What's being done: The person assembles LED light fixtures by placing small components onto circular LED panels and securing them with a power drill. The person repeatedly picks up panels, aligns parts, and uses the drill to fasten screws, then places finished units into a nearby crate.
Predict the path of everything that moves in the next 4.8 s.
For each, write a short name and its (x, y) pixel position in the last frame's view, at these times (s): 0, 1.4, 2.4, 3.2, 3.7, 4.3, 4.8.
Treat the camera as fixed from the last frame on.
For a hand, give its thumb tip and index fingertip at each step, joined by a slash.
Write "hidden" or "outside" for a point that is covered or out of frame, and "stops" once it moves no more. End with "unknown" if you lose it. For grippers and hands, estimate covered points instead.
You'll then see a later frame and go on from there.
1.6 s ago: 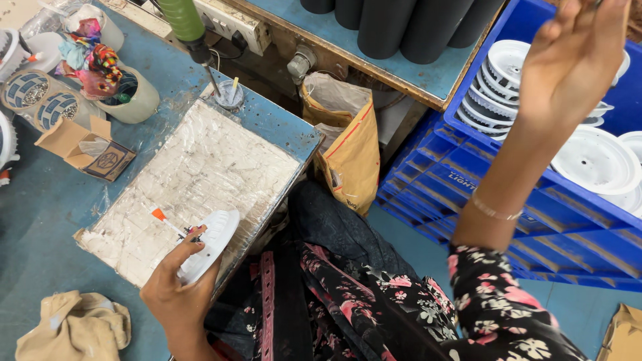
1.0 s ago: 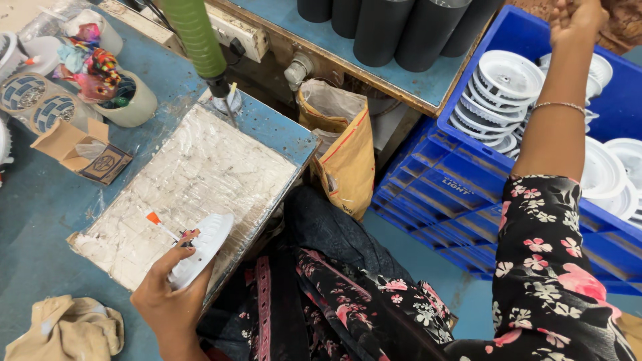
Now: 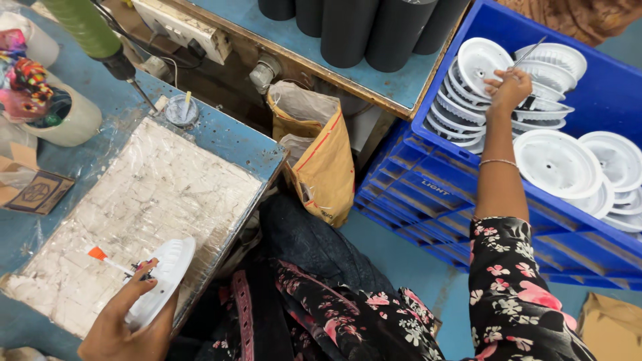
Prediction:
thin metal hand tool: (528, 54) (520, 31) (529, 35) (519, 33) (518, 32) (519, 36) hidden
right hand: (505, 65)/(510, 61) (510, 44)/(507, 45) (509, 45)/(509, 47) (504, 43)/(504, 42) (512, 41)/(507, 38) (518, 39)/(512, 34) (512, 46)/(508, 42)

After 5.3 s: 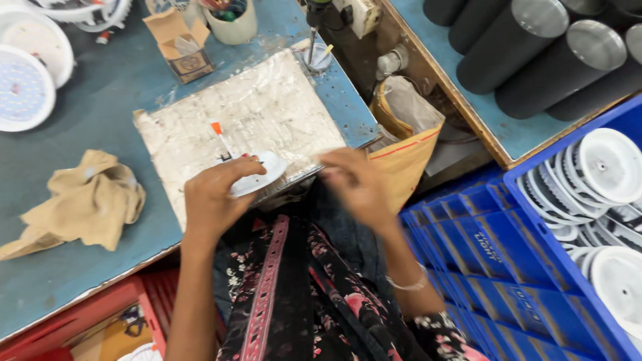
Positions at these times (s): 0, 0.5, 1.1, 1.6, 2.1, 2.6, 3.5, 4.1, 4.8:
white round LED panel with orange-tipped wire: (258, 174) (242, 183) (239, 184) (244, 181) (242, 183) (238, 185) (225, 192) (229, 192) (239, 178)
green electric screwdriver: (319, 8) (319, 8) (319, 8) (319, 8) (319, 8) (319, 8) (319, 8) (319, 8) outside
left hand: (259, 185)/(259, 170) (249, 186)/(239, 170) (251, 189)/(231, 162) (251, 191)/(235, 167) (251, 193)/(235, 173) (249, 194)/(233, 171) (246, 188)/(228, 167) (248, 188)/(227, 168) (244, 185)/(222, 168)
right hand: (330, 174)/(325, 162) (245, 164)/(241, 162) (232, 150)/(232, 153) (291, 103)/(287, 100) (268, 96)/(266, 90) (263, 161)/(258, 158) (237, 194)/(241, 184) (244, 190)/(242, 182) outside

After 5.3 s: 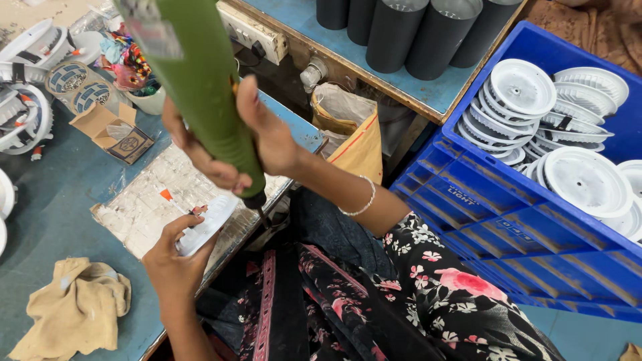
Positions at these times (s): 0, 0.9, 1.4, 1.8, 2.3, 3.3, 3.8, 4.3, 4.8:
white round LED panel with orange-tipped wire: (208, 223) (206, 225) (209, 226) (209, 224) (202, 223) (179, 242) stops
green electric screwdriver: (201, 85) (199, 105) (202, 115) (203, 115) (237, 114) (199, 143) (195, 142) (190, 140) (183, 148)
left hand: (214, 233)/(193, 220) (213, 234)/(193, 221) (217, 233)/(198, 221) (217, 231)/(196, 220) (211, 231)/(192, 219) (195, 239)/(176, 228) stops
right hand: (255, 79)/(193, 144) (233, 110)/(209, 162) (234, 118)/(214, 168) (233, 119)/(215, 166) (266, 118)/(208, 150) (285, 154)/(157, 156) (275, 142)/(154, 160) (272, 133)/(150, 158) (273, 152)/(138, 168)

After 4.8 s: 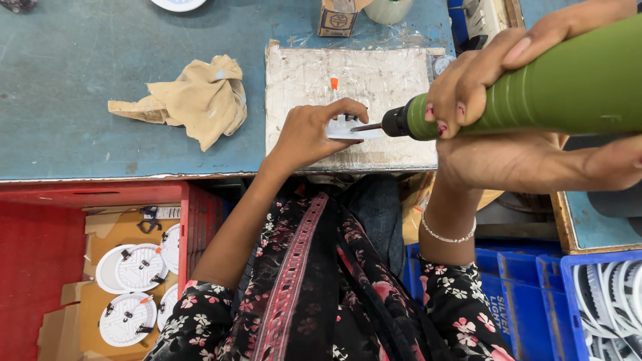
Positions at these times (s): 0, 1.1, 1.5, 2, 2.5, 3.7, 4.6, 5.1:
white round LED panel with orange-tipped wire: (348, 128) (352, 128) (342, 159) (333, 155) (331, 143) (342, 145) (346, 137) (346, 138)
green electric screwdriver: (537, 88) (548, 99) (591, 64) (530, 88) (509, 83) (429, 69) (405, 56) (402, 59)
left hand: (362, 139)/(362, 117) (366, 140)/(366, 112) (344, 174)/(349, 139) (322, 182)/(335, 168) (330, 154)/(318, 119) (327, 124)/(340, 120) (346, 146)/(344, 136) (346, 147)/(344, 139)
right hand: outside/(515, 71) outside/(507, 73) outside/(578, 56) (605, 88)/(510, 80) (575, 97)/(487, 77) (477, 81)/(410, 56) (452, 53)/(390, 43) (453, 55)/(387, 45)

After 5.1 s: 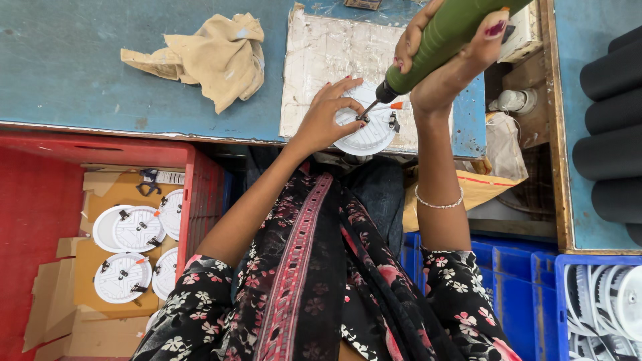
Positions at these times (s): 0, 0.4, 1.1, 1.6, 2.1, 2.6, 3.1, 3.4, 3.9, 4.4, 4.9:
white round LED panel with orange-tipped wire: (362, 118) (369, 127) (398, 142) (400, 140) (402, 140) (404, 139) (406, 137) (406, 136) (404, 128) stops
green electric screwdriver: (439, 38) (421, 38) outside outside outside outside outside outside outside outside outside
small black cable clamp: (362, 118) hidden hidden hidden hidden hidden hidden (432, 136) (415, 125) (407, 118) (403, 111)
left hand: (361, 127)/(360, 118) (357, 130)/(356, 118) (366, 131)/(370, 114) (365, 131)/(361, 118) (364, 130)/(369, 111) (368, 129)/(363, 117) (370, 127)/(365, 114) (370, 123)/(370, 113) (356, 109)/(359, 100) (346, 106)/(349, 100) (342, 100)/(342, 96)
right hand: (497, 38)/(425, 21) (450, 40)/(432, 25) (394, 44)/(422, 16) (401, 35)/(433, 3) (393, 37)/outside (397, 27)/outside (398, 23)/outside outside outside (446, 45)/(542, 14) (405, 90)/(415, 71)

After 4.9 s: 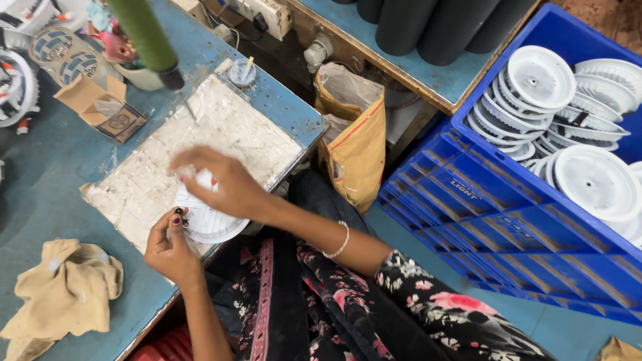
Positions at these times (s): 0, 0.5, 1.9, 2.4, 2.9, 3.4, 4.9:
green electric screwdriver: (142, 32) (142, 32) (142, 32) (142, 32) (142, 32) (142, 32) (153, 58)
small black cable clamp: (180, 211) (171, 212) (192, 202) (196, 209) (197, 223) (199, 214) hidden
left hand: (176, 215)/(175, 210) (165, 215)/(167, 210) (193, 207)/(186, 200) (195, 216)/(190, 210) (198, 228)/(193, 225) (197, 220)/(192, 214) (186, 175)/(178, 172)
right hand: (184, 178)/(172, 162) (185, 216)/(175, 203) (202, 198)/(196, 197) (206, 204)/(198, 202) (209, 219)/(202, 218) (210, 209)/(201, 206) outside/(146, 46)

